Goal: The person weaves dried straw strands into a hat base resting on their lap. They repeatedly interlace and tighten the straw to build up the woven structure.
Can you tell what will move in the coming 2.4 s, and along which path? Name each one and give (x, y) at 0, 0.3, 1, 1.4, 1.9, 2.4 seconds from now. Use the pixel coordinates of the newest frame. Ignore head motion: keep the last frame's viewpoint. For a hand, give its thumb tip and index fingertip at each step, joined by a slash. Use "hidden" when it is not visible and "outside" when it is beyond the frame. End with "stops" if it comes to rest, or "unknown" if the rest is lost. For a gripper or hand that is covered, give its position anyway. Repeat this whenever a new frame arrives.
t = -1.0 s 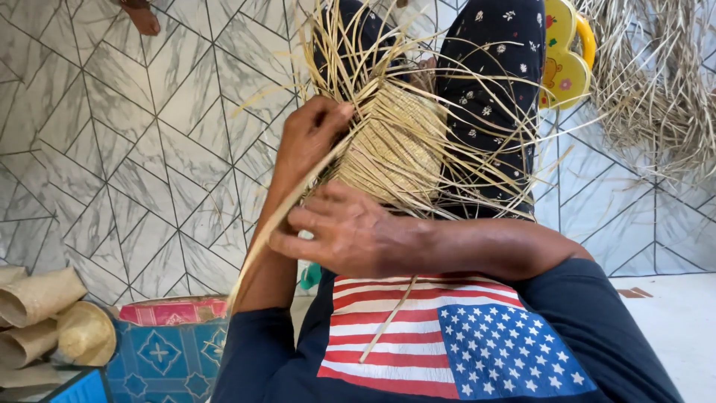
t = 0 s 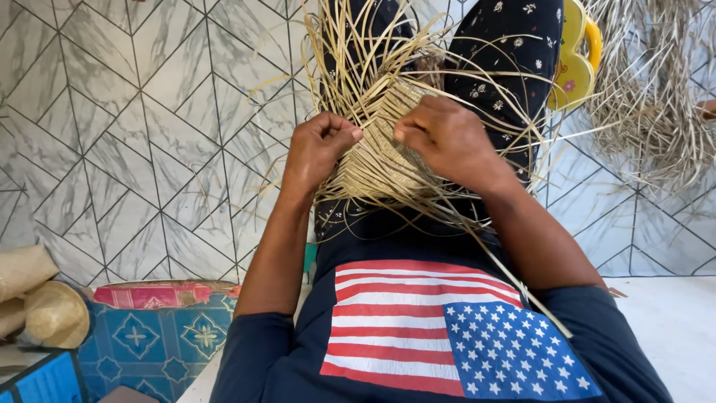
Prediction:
left hand: (363, 132)/(356, 129) (359, 138)/(354, 133) (353, 144)/(348, 137) (352, 148)/(352, 142) (367, 143)/(366, 137) (368, 143)/(368, 136)
right hand: (397, 140)/(404, 139) (378, 135)/(384, 133) (379, 142)/(387, 143) (372, 145)/(378, 146) (368, 135)/(385, 151) (368, 148)/(376, 148)

